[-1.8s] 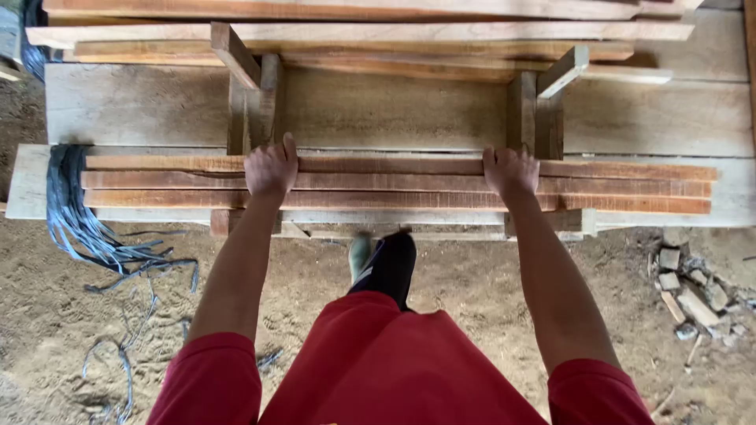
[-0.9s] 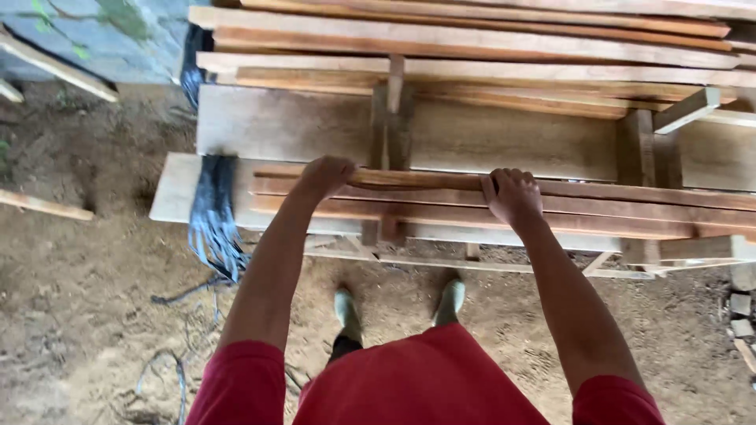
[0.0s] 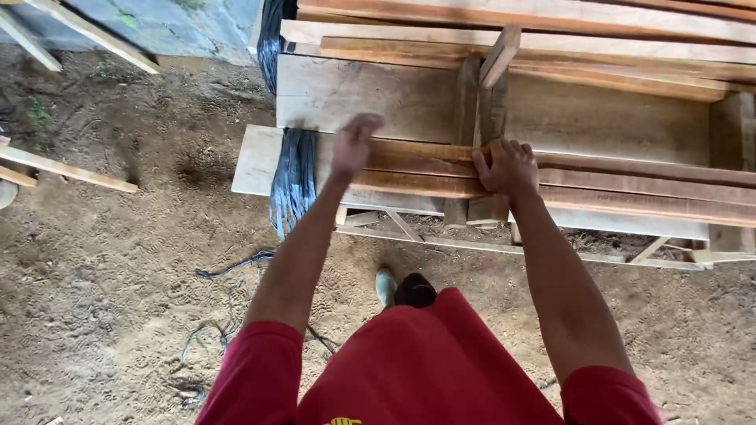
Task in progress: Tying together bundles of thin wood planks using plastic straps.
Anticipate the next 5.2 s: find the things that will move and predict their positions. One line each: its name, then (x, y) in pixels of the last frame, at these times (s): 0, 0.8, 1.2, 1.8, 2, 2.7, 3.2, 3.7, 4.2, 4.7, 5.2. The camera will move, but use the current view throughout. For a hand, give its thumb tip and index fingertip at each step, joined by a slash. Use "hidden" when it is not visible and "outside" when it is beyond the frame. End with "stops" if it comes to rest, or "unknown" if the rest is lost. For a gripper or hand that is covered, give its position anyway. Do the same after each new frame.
bundle of reddish wood planks: (585, 184) (594, 184) (599, 181) (609, 183) (616, 183) (607, 188) stops
black plastic strap: hidden hidden (278, 136) (336, 60) (403, 145) (500, 175) (492, 166) (484, 174) (479, 174) (472, 174) (464, 188)
left hand: (367, 127)/(381, 123) (287, 138)/(280, 140) (274, 141)/(269, 134) (330, 64)/(339, 77) (400, 147)/(402, 152) (418, 229)/(428, 227) (417, 190)/(422, 189) (433, 200)/(433, 203) (444, 231)/(443, 226) (458, 261)/(452, 264) (448, 258)/(455, 257)
right hand: (474, 153)/(493, 153) (474, 152)/(492, 155) (475, 150)/(494, 154) (487, 148)/(497, 147) (525, 134)/(501, 146) (483, 110)/(481, 115) (457, 139)/(472, 143) (444, 137)/(462, 146) (468, 152)/(464, 153) (484, 199)/(470, 200) (475, 230)/(455, 214)

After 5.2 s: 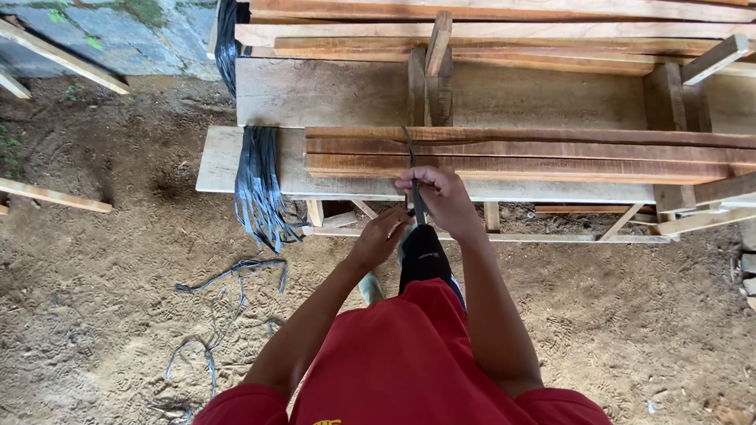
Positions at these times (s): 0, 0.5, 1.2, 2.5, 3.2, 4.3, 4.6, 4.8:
black plastic strap: (411, 151) (410, 146) (414, 132) (407, 139) (404, 141) (398, 147) stops
left hand: (406, 223)/(412, 221) (401, 209)/(405, 202) (412, 95)/(414, 97) (417, 70)/(417, 95) (367, 116)/(365, 135) (390, 108)/(391, 132) (391, 115)/(396, 141) (396, 121)/(403, 145)
right hand: (421, 186)/(401, 173) (416, 172)/(409, 174) (424, 85)/(424, 80) (428, 115)/(410, 104) (420, 98)/(423, 101) (375, 110)/(380, 123) (370, 112)/(379, 126) (375, 107)/(383, 123)

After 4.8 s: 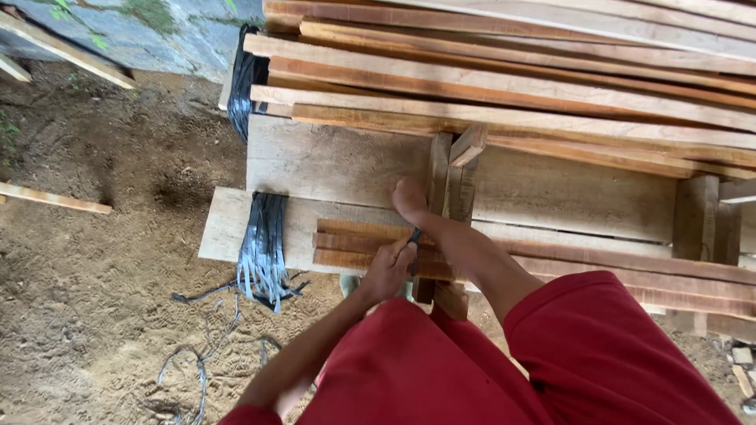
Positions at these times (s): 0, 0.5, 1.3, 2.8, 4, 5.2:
left hand: (410, 242)/(415, 265) (401, 260)/(403, 246) (407, 209)/(406, 235) (412, 231)/(413, 246) (396, 188)/(397, 202) (411, 217)/(410, 214)
right hand: (390, 185)/(396, 197) (386, 200)/(393, 210) (423, 179)/(432, 190) (384, 195)/(392, 207) (419, 232)/(411, 235) (430, 212)/(416, 213)

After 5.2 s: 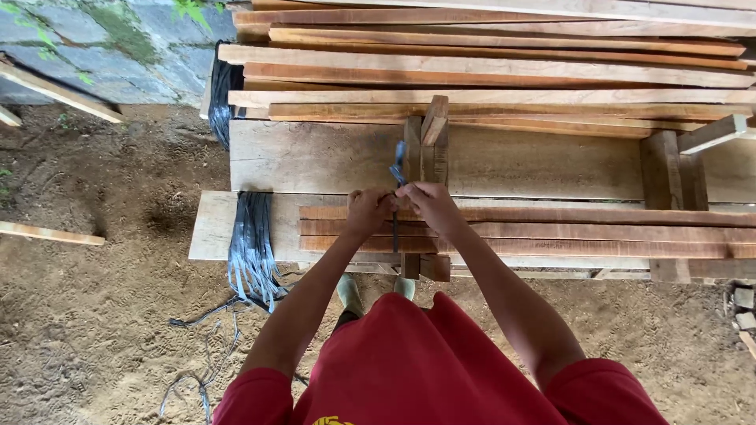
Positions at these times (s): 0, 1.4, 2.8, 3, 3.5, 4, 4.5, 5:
black plastic strap: (395, 222) (389, 223) (392, 225) (390, 226) (387, 215) (389, 216) (399, 174) (399, 174)
left hand: (396, 199)/(394, 197) (386, 197)/(386, 195) (395, 206)/(385, 201) (390, 203)/(385, 203) (388, 210)/(383, 219) (389, 210)/(386, 223) (347, 201)/(345, 204) (352, 209)/(352, 198)
right hand: (410, 185)/(397, 190) (396, 205)/(391, 200) (391, 195)/(388, 198) (390, 198)/(389, 199) (389, 172)/(384, 170) (387, 169)/(375, 160) (349, 244)/(366, 206) (366, 250)/(360, 199)

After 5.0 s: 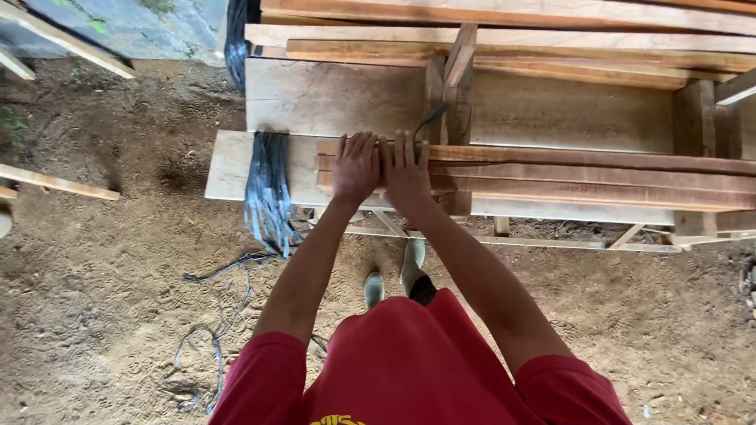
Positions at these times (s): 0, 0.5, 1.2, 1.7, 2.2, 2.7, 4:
bundle of reddish wood planks: (567, 175) (575, 161) stops
black plastic strap: hidden hidden (251, 149) (265, 129) (552, 180) (658, 170) (684, 120)
left hand: (376, 148)/(376, 138) (269, 163)/(260, 165) (243, 144)/(245, 152) (257, 145)/(264, 146) (541, 156)/(538, 138) (631, 145)/(639, 149) (656, 196)/(673, 132)
right hand: (387, 195)/(384, 138) (384, 192)/(377, 140) (381, 194)/(377, 137) (369, 209)/(382, 144) (558, 191)/(537, 178) (684, 210)/(694, 154) (696, 123)/(694, 133)

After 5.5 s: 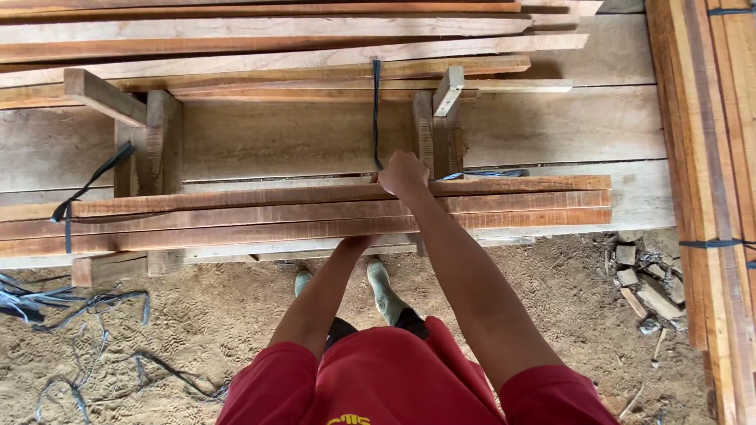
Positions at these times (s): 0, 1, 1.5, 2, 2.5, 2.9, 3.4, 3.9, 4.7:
black plastic strap: (378, 159) (380, 161) (464, 213) (420, 225) (427, 216) (412, 199) (414, 190) (412, 194) (408, 200)
left hand: (386, 237)/(386, 231) (404, 226)/(406, 216) (405, 264)/(411, 256) (394, 286)/(408, 269) (414, 235)/(418, 238) (406, 168)/(410, 159) (412, 144)/(416, 144) (431, 144)/(427, 146) (418, 159)/(422, 162)
right hand: (393, 175)/(392, 186) (398, 156)/(393, 166) (415, 197)/(411, 193) (427, 261)/(424, 253) (426, 195)/(422, 181) (430, 142)/(411, 140) (434, 132)/(410, 143) (427, 136)/(425, 127) (439, 146)/(433, 149)

